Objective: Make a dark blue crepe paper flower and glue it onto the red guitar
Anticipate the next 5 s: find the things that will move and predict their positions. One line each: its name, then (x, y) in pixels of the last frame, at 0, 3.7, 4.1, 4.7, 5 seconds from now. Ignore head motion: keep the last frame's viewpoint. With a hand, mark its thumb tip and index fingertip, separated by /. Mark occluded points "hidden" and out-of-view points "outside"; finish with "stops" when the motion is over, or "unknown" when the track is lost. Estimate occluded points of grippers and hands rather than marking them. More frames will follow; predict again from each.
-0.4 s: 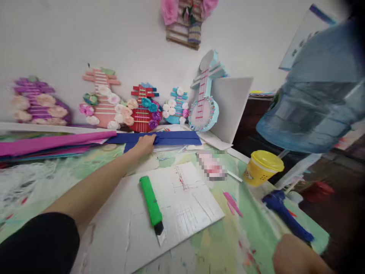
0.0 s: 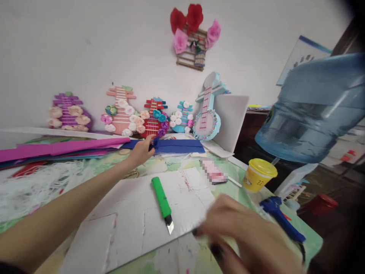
dark blue crepe paper petals: (155, 144) hidden hidden (136, 195) (145, 181)
thin wooden stick: hidden hidden hidden (199, 199) (189, 205)
right hand: (201, 228)/(189, 224) (154, 140)/(155, 137) (154, 130)/(156, 132) (183, 161)/(184, 170) (162, 172)/(167, 181)

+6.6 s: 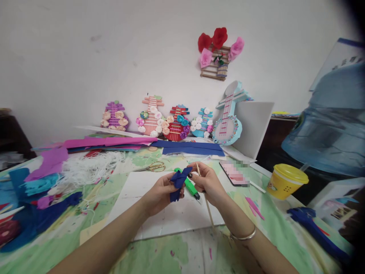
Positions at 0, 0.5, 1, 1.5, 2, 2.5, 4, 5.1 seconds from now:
dark blue crepe paper petals: (179, 183) (178, 186) (182, 187) (181, 198) (181, 196) (180, 192) (181, 189) (181, 187)
thin wooden stick: (206, 199) (205, 200) (206, 201) (204, 202) (204, 199) (205, 201) (205, 200) (200, 193)
left hand: (181, 185)/(184, 178) (180, 178)/(181, 174) (178, 184)/(179, 172) (184, 187)/(179, 180) (183, 188)/(179, 186) (184, 185)/(180, 187) (182, 183)/(181, 184) (180, 182)/(179, 182)
right hand: (189, 174)/(191, 171) (188, 175)/(192, 175) (187, 176)/(189, 176) (184, 181)/(187, 181) (185, 183)/(186, 185) (184, 182)/(187, 184) (184, 186)/(186, 179) (184, 185)/(186, 186)

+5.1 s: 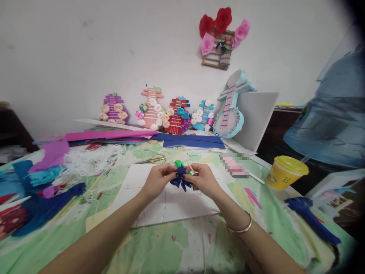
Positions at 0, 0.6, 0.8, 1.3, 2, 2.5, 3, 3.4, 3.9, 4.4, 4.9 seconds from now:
dark blue crepe paper petals: (181, 178) (181, 185) (180, 184) (178, 188) (176, 188) (177, 190) (177, 187) (180, 187) (181, 186) (181, 185) (180, 181)
thin wooden stick: (200, 184) (195, 180) (194, 178) (191, 175) (186, 177) (190, 175) (185, 174) (185, 174) (189, 175) stops
right hand: (184, 176)/(187, 177) (194, 163)/(190, 175) (192, 170)/(182, 168) (186, 173)/(182, 172) (184, 175)/(181, 171) (183, 174)/(188, 177) (186, 173)/(188, 178) (186, 172)/(189, 177) (185, 173)/(191, 179) stops

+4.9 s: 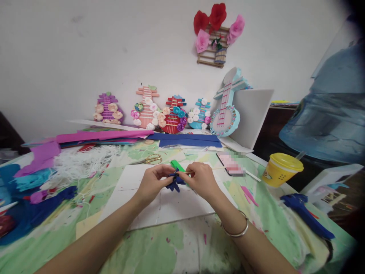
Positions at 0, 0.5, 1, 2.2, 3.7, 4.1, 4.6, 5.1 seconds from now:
dark blue crepe paper petals: (175, 181) (175, 184) (174, 181) (174, 177) (173, 177) (171, 172) (175, 176) (180, 180)
thin wooden stick: (186, 174) (183, 174) (184, 174) (187, 172) (180, 171) (195, 170) (202, 205) (204, 212)
left hand: (176, 178)/(174, 172) (176, 176)/(175, 173) (176, 175)/(175, 173) (174, 174)/(176, 172) (172, 175)/(175, 175) (165, 168)/(169, 168) (171, 174)/(176, 175) (174, 177)/(178, 179)
right hand: (179, 172)/(188, 179) (182, 171)/(186, 180) (181, 172)/(184, 178) (180, 171)/(184, 175) (181, 172)/(178, 171) (225, 151)/(226, 147) (177, 176)/(178, 172) (178, 171)/(182, 174)

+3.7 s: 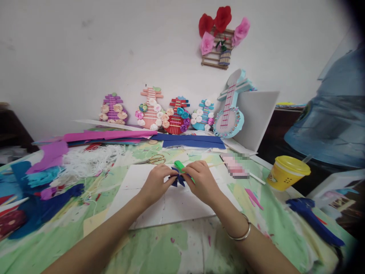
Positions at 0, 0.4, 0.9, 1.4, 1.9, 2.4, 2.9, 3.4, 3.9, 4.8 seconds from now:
dark blue crepe paper petals: (178, 178) (175, 173) (180, 177) (185, 181) (183, 180) (184, 177) (184, 176) (184, 181) (184, 184) (183, 192)
thin wooden stick: (185, 172) (200, 171) (207, 207) (209, 214) (212, 177) (204, 162) (201, 163) (197, 164) (200, 162) (196, 162)
left hand: (176, 176)/(180, 176) (169, 168)/(174, 168) (176, 174)/(181, 176) (178, 178)/(183, 180) (178, 175)/(179, 174) (179, 175)/(181, 175) (180, 176)/(180, 175) (181, 175)/(180, 176) (180, 179)/(178, 181) (179, 187)/(179, 186)
right hand: (186, 173)/(182, 172) (230, 153)/(232, 149) (182, 176)/(182, 172) (183, 171)/(187, 175) (182, 178)/(184, 171) (183, 180)/(181, 173) (182, 182)/(181, 174) (188, 166)/(188, 168) (189, 165)/(190, 172) (185, 168)/(187, 173)

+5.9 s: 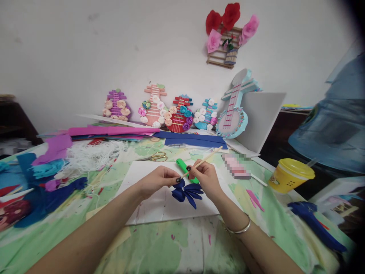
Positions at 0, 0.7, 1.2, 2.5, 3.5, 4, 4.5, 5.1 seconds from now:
dark blue crepe paper petals: (186, 192) (185, 187) (185, 185) (185, 191) (187, 185) (183, 185) (180, 180) (179, 178)
thin wooden stick: (200, 163) (202, 166) (202, 166) (202, 171) (202, 166) (202, 168) (200, 172) (201, 173)
left hand: (184, 181)/(183, 187) (180, 186)/(180, 183) (181, 181)/(182, 179) (183, 184)/(182, 183) (182, 184)/(182, 184) (178, 184)/(179, 183) (177, 182)/(175, 181) (176, 182)/(175, 180)
right hand: (188, 166)/(191, 175) (185, 173)/(187, 176) (188, 172)/(188, 173) (187, 181)/(184, 182) (188, 176)/(189, 174) (185, 178)/(186, 176) stops

